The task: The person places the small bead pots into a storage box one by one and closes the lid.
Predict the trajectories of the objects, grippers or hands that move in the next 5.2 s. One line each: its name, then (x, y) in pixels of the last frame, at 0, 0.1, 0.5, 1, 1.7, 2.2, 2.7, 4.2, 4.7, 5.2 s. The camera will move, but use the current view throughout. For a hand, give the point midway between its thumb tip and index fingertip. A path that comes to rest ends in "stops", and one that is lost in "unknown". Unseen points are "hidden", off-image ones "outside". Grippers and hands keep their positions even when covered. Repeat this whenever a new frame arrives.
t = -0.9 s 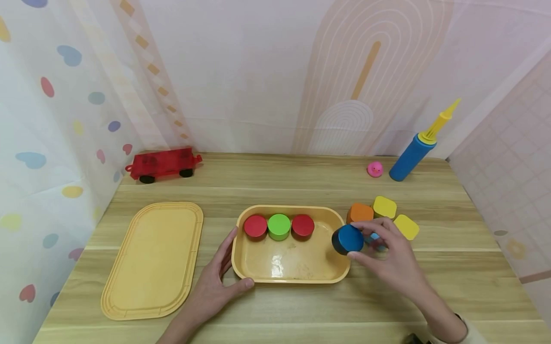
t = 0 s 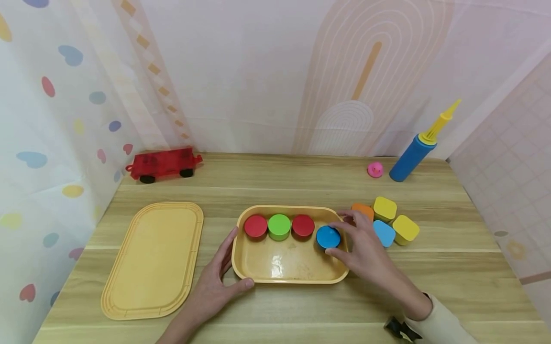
right hand: (314, 238) (313, 238) (313, 235) (313, 230) (315, 231) (333, 229) (362, 226) (392, 228) (392, 228) (402, 224)

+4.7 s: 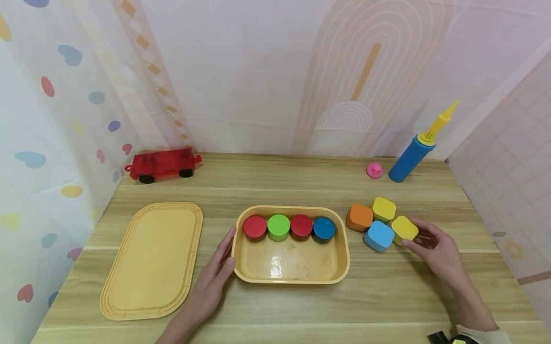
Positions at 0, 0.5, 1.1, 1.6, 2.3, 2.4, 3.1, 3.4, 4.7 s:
square yellow bead pot: (404, 230) (412, 227) (414, 224) (379, 231) (330, 244) (325, 245) (294, 256) (284, 259) (261, 259)
right hand: (391, 228) (401, 225) (402, 225) (371, 230) (318, 242) (313, 243) (283, 253) (275, 257) (252, 258)

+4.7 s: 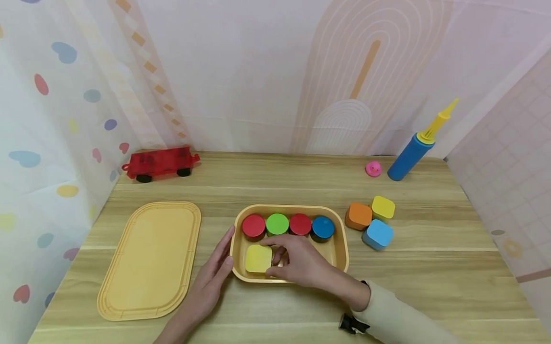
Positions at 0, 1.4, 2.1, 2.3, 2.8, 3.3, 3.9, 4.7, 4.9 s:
right hand: (250, 258) (259, 251) (285, 250) (297, 247) (324, 240) (357, 234) (376, 225) (367, 232) (366, 232)

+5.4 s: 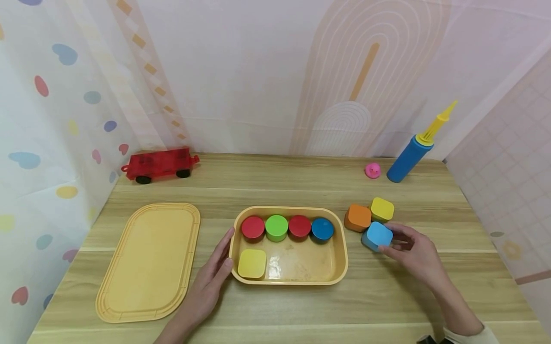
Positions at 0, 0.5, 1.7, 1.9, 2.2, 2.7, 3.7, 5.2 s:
square light blue bead pot: (377, 237) (381, 238) (351, 244) (341, 246) (325, 250) (303, 256) (285, 262) (278, 266)
right hand: (366, 236) (371, 235) (341, 241) (330, 243) (314, 248) (292, 255) (275, 261) (275, 255)

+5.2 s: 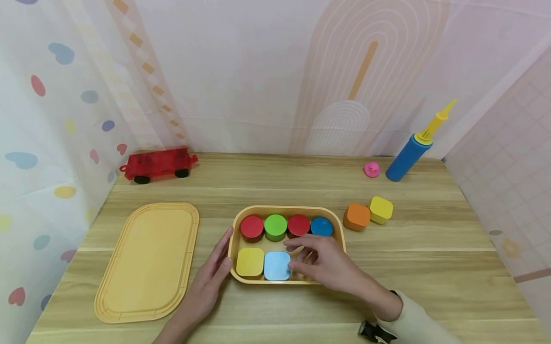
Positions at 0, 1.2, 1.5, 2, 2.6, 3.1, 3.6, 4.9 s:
right hand: (274, 254) (314, 230) (331, 220) (354, 207) (367, 201) (368, 207) (369, 208) (359, 209)

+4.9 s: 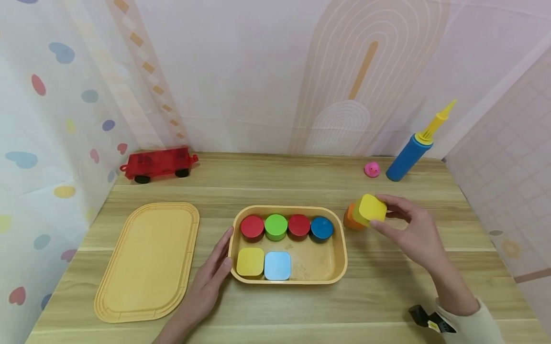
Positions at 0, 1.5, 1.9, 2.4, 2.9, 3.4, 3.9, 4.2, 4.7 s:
square yellow bead pot: (370, 210) (313, 253) (307, 255) (302, 257) (303, 265) stops
right hand: (359, 209) (302, 253) (295, 254) (290, 256) (290, 260) (292, 257) (300, 248) (306, 242) (331, 222)

